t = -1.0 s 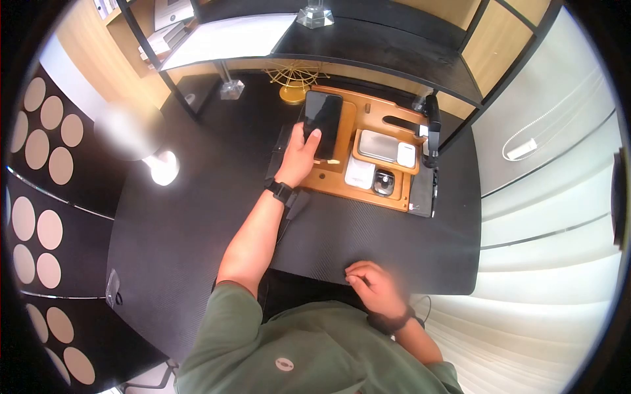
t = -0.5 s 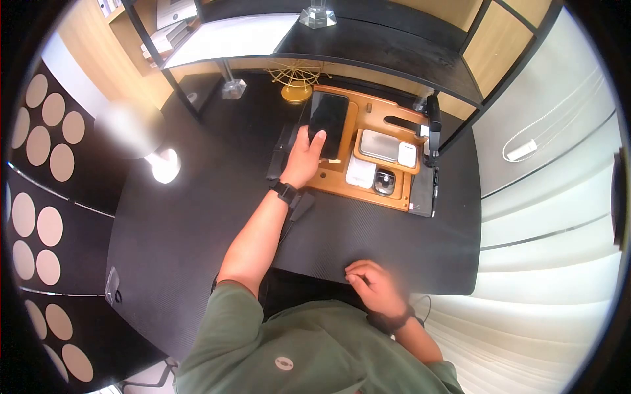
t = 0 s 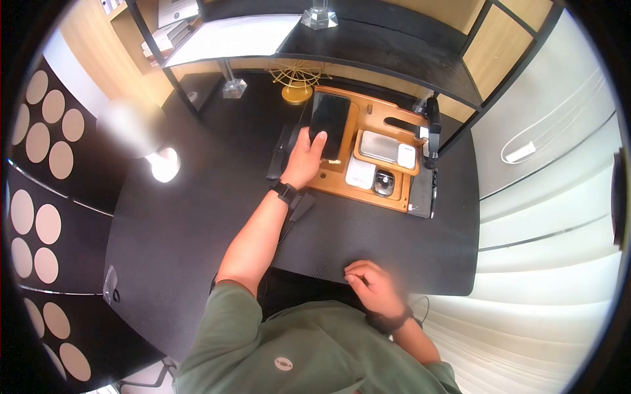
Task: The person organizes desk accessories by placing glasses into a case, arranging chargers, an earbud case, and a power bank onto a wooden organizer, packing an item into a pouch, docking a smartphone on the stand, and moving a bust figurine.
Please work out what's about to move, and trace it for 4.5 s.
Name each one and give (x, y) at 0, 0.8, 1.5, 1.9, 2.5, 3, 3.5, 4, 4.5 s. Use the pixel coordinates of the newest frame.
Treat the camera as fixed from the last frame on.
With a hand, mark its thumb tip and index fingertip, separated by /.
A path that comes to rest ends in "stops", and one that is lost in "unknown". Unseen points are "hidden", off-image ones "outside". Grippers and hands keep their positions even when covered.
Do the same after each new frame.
left hand: (323, 133)/(316, 129) (323, 133)/(318, 133) (320, 125)/(321, 128) (294, 147)/(288, 135) (329, 248)/(334, 216) (328, 242)/(331, 216) (328, 241)/(331, 217) (327, 243)/(330, 217) (157, 164)/(139, 165)
right hand: (347, 278)/(349, 274) (348, 278)/(348, 274) (348, 279)/(348, 274) (348, 279)/(349, 273) (347, 279)/(348, 275) (348, 279)/(348, 275) (348, 279)/(348, 275) (381, 259)/(383, 244) (379, 259)/(381, 244)

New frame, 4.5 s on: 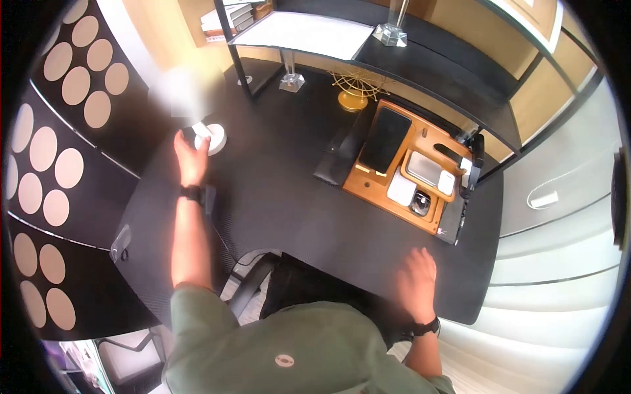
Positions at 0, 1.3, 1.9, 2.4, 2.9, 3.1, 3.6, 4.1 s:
white bust figurine: (190, 108) (280, 98) (280, 93) (285, 93) (290, 92) (283, 91) (277, 91) (276, 91)
left hand: (203, 137)/(183, 133) (286, 129)/(273, 117) (286, 122)/(274, 110) (289, 122)/(280, 109) (293, 121)/(282, 110) (289, 122)/(278, 112) (283, 120)/(271, 110) (282, 120)/(270, 110)

